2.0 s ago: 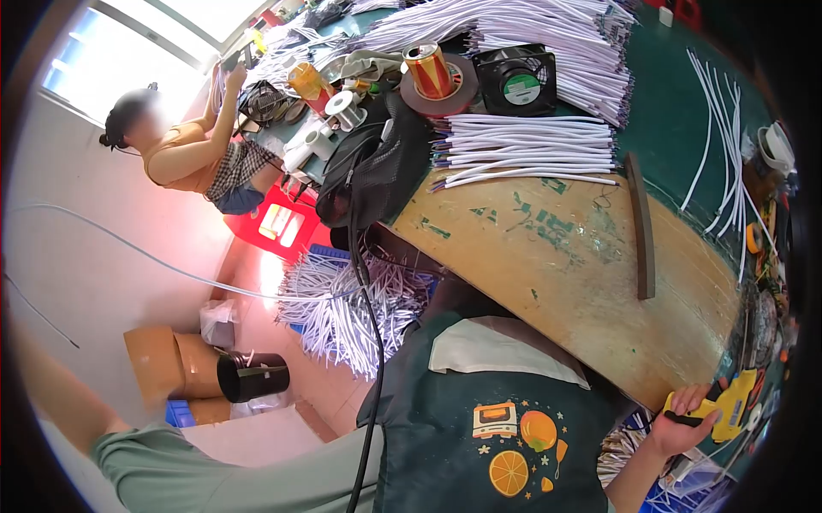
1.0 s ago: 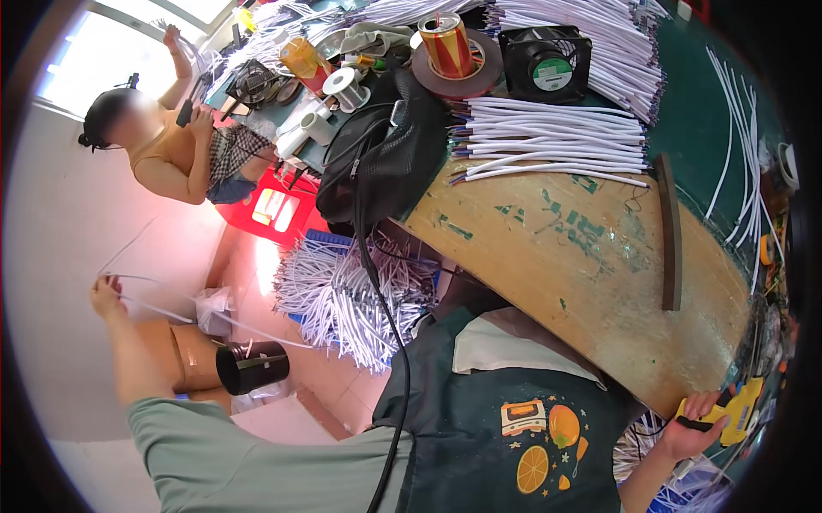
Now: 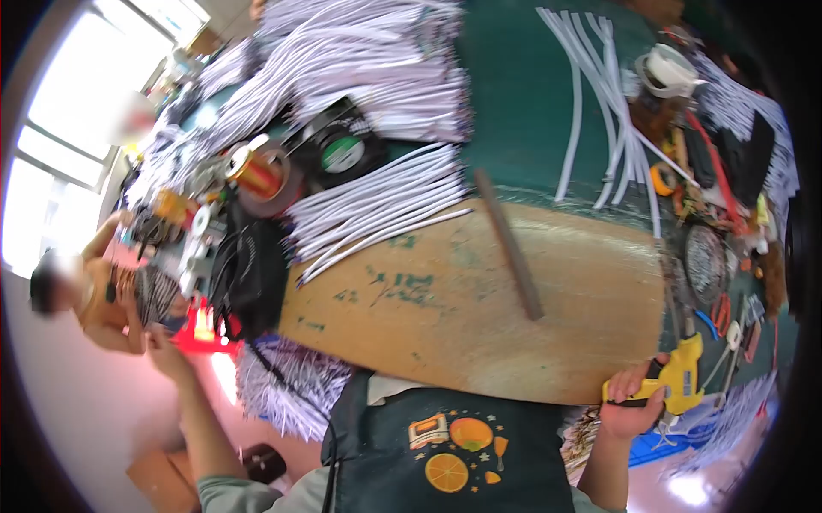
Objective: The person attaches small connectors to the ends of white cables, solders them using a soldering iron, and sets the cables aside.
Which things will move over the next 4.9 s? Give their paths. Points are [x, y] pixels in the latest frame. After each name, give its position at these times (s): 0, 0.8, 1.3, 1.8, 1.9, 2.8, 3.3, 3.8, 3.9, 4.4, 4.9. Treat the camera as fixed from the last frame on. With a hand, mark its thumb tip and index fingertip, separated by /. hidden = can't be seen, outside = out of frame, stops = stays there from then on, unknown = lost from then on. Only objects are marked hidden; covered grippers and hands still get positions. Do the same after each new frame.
yellow soldering gun: [679, 372] [681, 369] [683, 370] [682, 367] [682, 367] [600, 324] [595, 330] [616, 309] [611, 305] [597, 303] [597, 311]
long white cable with connector: [577, 105] [574, 103] [523, 153] [522, 164] [522, 164] [522, 164] [522, 164] [522, 164] [522, 164] [522, 164] [534, 178]
short white cable: [379, 237] [379, 237] [379, 237] [379, 237] [379, 237] [437, 349] [474, 352] [466, 313] [467, 314] [460, 317] [429, 326]
left hand: [159, 328]/[161, 328] [550, 210]/[546, 202] [535, 310]/[533, 303] [498, 262]/[493, 250] [473, 229]/[465, 221] [530, 354]/[529, 340] [535, 360]/[529, 353] [525, 319]/[521, 311] [527, 319]/[523, 310] [526, 320]/[523, 310] [529, 324]/[534, 313]
right hand: [668, 393]/[662, 352] [665, 386]/[663, 350] [665, 384]/[663, 348] [664, 382]/[662, 346] [664, 381]/[662, 346] [555, 361]/[572, 333] [543, 362]/[564, 339] [567, 343]/[587, 311] [567, 341]/[589, 301] [561, 344]/[578, 301] [558, 353]/[577, 308]

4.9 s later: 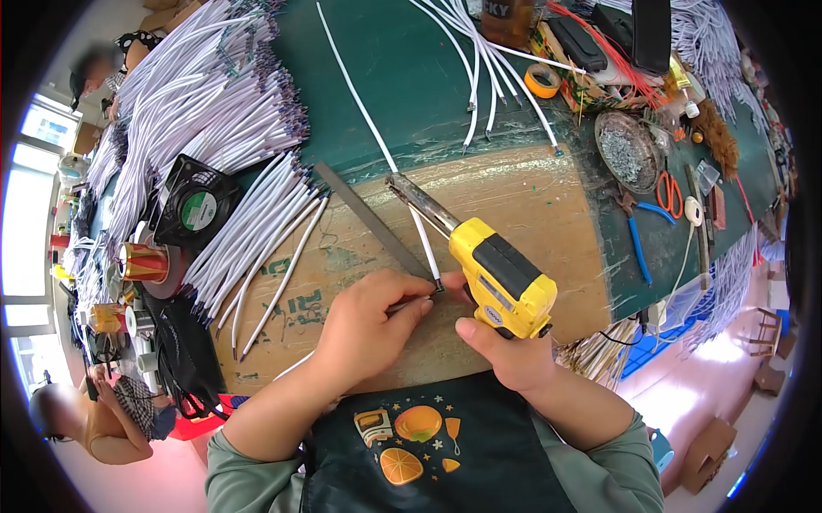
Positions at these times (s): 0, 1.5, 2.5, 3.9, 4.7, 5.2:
yellow soldering gun: [491, 264] [480, 261] [534, 295] [543, 356] [572, 343] [519, 276]
long white cable with connector: [381, 145] [376, 141] [378, 156] [378, 156] [378, 156] [390, 165]
short white cable: [353, 331] [376, 308] [378, 303] [374, 305] [377, 306] [382, 341]
left hand: [423, 304]/[425, 290] [418, 305]/[415, 293] [416, 293]/[416, 283] [416, 295]/[417, 284] [416, 295]/[418, 284] [438, 343]/[432, 326]
right hand: [461, 328]/[465, 271] [461, 323]/[460, 271] [496, 356]/[499, 297] [522, 397]/[517, 370] [543, 392]/[534, 333] [501, 340]/[477, 275]

